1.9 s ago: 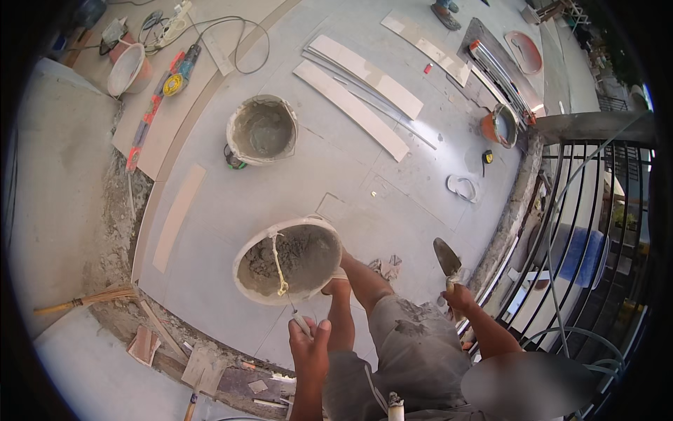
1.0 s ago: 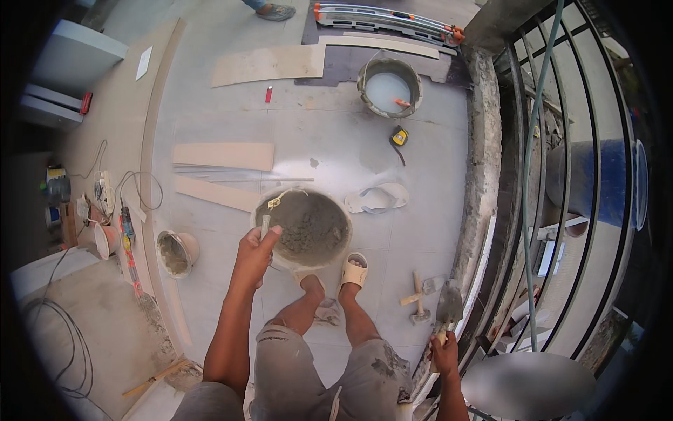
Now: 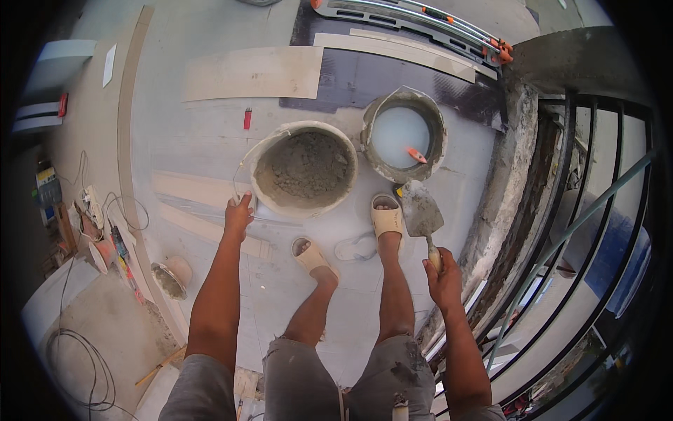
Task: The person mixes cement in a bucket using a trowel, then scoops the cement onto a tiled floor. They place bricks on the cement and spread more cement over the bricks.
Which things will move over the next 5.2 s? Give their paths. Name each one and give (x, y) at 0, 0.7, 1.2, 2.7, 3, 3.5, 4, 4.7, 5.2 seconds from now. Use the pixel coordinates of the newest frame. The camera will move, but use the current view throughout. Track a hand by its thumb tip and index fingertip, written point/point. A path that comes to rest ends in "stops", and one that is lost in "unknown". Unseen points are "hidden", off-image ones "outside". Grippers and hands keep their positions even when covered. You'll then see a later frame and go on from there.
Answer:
white bucket of cement with rope-tied handle: (303, 168) (296, 173) (308, 177) (322, 165) (320, 169) (313, 171) (318, 167) (318, 169) (320, 173)
wooden-handled trowel: (426, 223) (428, 143) (426, 137) (426, 131) (398, 158) (360, 168) (343, 182) (407, 154) (327, 187)
left hand: (247, 195)/(246, 200) (237, 198)/(251, 201) (246, 194)/(263, 192) (273, 187)/(288, 188) (269, 186)/(287, 189) (276, 179)/(293, 198) (279, 170)/(293, 194) (269, 170)/(286, 181) (275, 176)/(286, 185)
right hand: (428, 262)/(437, 250) (444, 168)/(449, 157) (443, 159)/(448, 150) (447, 149)/(445, 135) (436, 182)/(431, 163) (371, 186)/(373, 178) (364, 206)/(360, 184) (439, 177)/(440, 164) (327, 192)/(336, 204)

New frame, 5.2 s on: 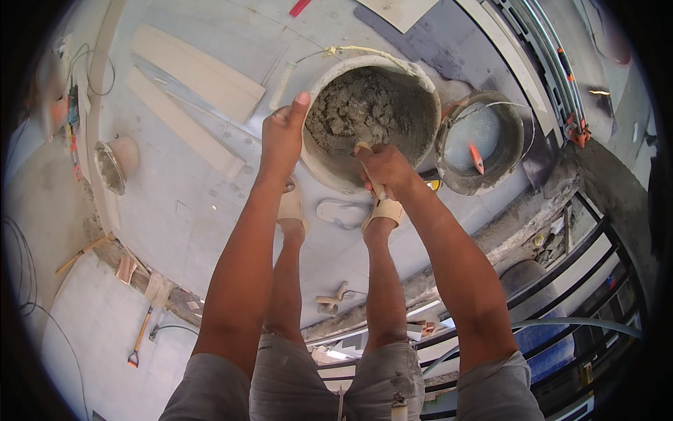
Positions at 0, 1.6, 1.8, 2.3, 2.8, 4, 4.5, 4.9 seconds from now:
white bucket of cement with rope-tied handle: (368, 124) (339, 132) (341, 129) (363, 119) (384, 118) (381, 122) (376, 127) (360, 121)
wooden-handled trowel: (363, 144) (329, 157) (314, 146) (376, 129) (485, 165) (440, 149) (362, 164) (383, 125)
left hand: (310, 97)/(311, 112) (281, 101)/(263, 138) (281, 102)/(264, 138) (330, 68)/(295, 110) (354, 65)/(325, 97) (356, 64)/(319, 103) (361, 84)/(318, 112) (326, 71)/(289, 105)
right hand: (360, 150)/(362, 169) (332, 163)/(338, 186) (335, 142)/(315, 163) (391, 188)/(400, 172) (490, 199)/(496, 204) (460, 209)/(473, 200) (364, 178)/(379, 176) (381, 159)/(392, 157)

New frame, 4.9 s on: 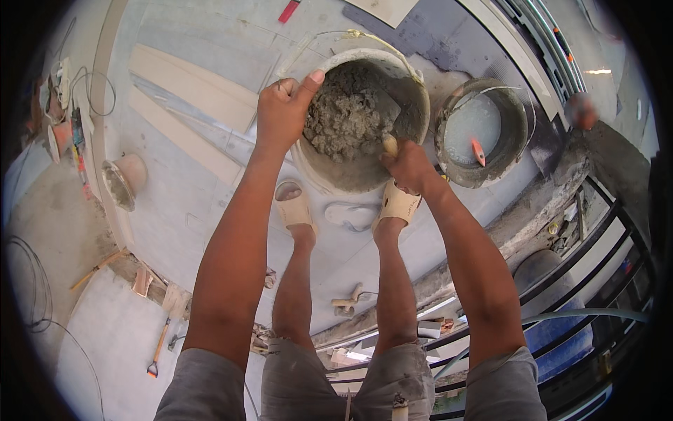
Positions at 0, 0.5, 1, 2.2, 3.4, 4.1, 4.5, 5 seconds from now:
white bucket of cement with rope-tied handle: (361, 120) (356, 123) (359, 119) (344, 117) (369, 123) (372, 129) (385, 128) (385, 130)
wooden-handled trowel: (388, 123) (340, 143) (388, 90) (346, 160) (379, 145) (397, 98) (379, 130) (427, 154)
left hand: (322, 73)/(288, 110) (312, 79)/(281, 114) (340, 74)/(308, 103) (286, 78)/(283, 101) (323, 84)/(295, 121) (320, 96)/(295, 131) (341, 94)/(310, 130) (340, 97)/(309, 133)
right hand: (387, 158)/(399, 155) (350, 146)/(341, 157) (405, 136)/(408, 124) (344, 176)/(349, 179) (391, 180)/(389, 166) (402, 155)/(401, 147) (394, 192)/(394, 181) (433, 208)/(440, 187)

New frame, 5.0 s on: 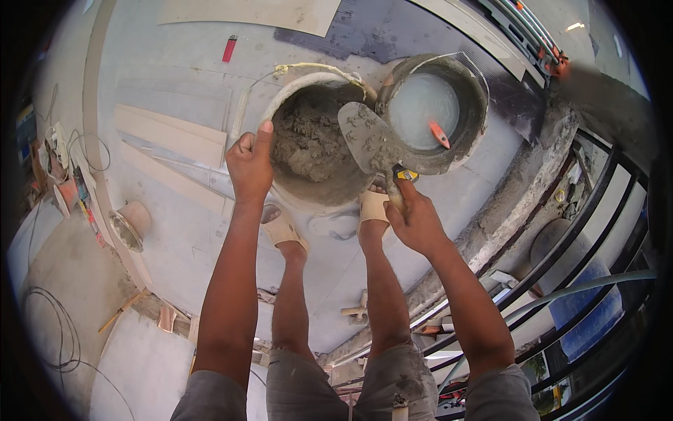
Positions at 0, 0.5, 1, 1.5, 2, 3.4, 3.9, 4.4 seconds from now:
white bucket of cement with rope-tied handle: (320, 139) (320, 139) (322, 140) (314, 142) (311, 142) (300, 140) (306, 140) (310, 139)
wooden-handled trowel: (375, 151) (447, 130) (458, 115) (364, 140) (320, 140) (309, 175) (329, 133) (328, 159)
left hand: (269, 121)/(251, 160) (269, 121)/(253, 161) (274, 119)/(258, 159) (273, 123)/(253, 161) (267, 123)/(251, 160) (239, 124)/(243, 154) (246, 123)/(246, 152) (256, 118)/(241, 155)
right hand: (392, 203)/(398, 181) (472, 172)/(474, 155) (475, 157)/(478, 142) (373, 175)/(385, 168) (330, 141)/(322, 160) (308, 190)/(313, 192) (356, 143)/(338, 150) (334, 188)/(335, 176)

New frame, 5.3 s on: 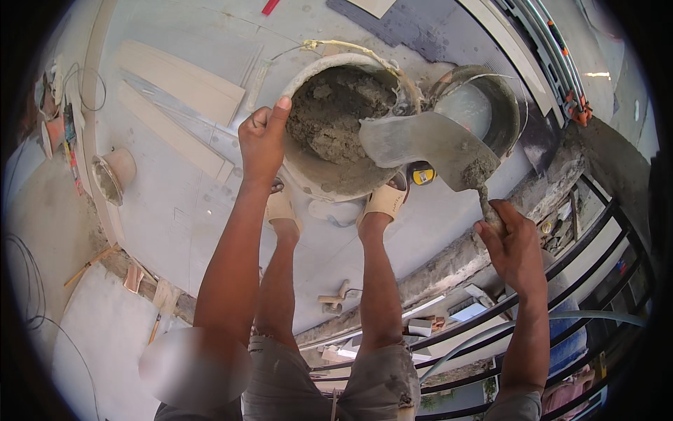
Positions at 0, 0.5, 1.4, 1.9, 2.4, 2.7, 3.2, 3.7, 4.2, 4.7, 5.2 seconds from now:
wooden-handled trowel: (467, 166) (365, 107) (472, 158) (368, 158) (365, 120) (365, 97) (373, 126) (378, 143) (356, 167) (362, 148) (384, 100)
left hand: (285, 99)/(264, 139) (299, 97)/(272, 136) (289, 96)/(267, 135) (292, 98)/(268, 136) (294, 92)/(266, 129) (301, 88)/(271, 124) (310, 90)/(281, 127) (309, 94)/(282, 131) (300, 101)/(274, 135) (295, 96)/(267, 132) (297, 97)/(272, 135)
right hand: (481, 223)/(490, 206) (379, 146)/(385, 131) (490, 197)/(496, 202) (362, 168)/(375, 170) (381, 132)/(363, 141) (375, 144)/(376, 136) (378, 153)/(384, 144) (380, 164)/(384, 157) (348, 180)/(352, 183) (372, 168)/(370, 183) (386, 163)/(390, 152)

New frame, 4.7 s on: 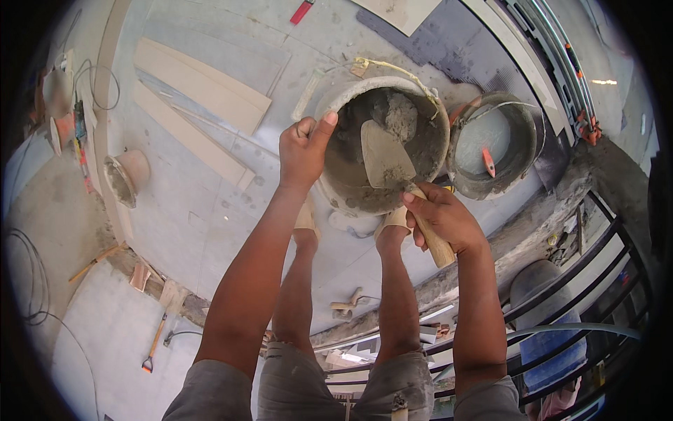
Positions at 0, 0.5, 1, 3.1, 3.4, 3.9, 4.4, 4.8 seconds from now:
wooden-handled trowel: (394, 168) (413, 119) (406, 155) (389, 138) (406, 166) (502, 153) (511, 152) (462, 179)
left hand: (334, 113)/(302, 147) (334, 114)/(307, 150) (341, 117)/(313, 152) (322, 127)/(302, 163) (318, 115)/(295, 149) (312, 111)/(293, 146) (321, 110)/(298, 147) (324, 112)/(297, 149)
right hand: (404, 189)/(399, 202) (412, 180)/(416, 170) (410, 186)/(412, 178) (394, 179)/(391, 177) (422, 216)/(432, 203) (516, 182)/(523, 178) (515, 188)/(523, 185) (482, 227)/(492, 217)

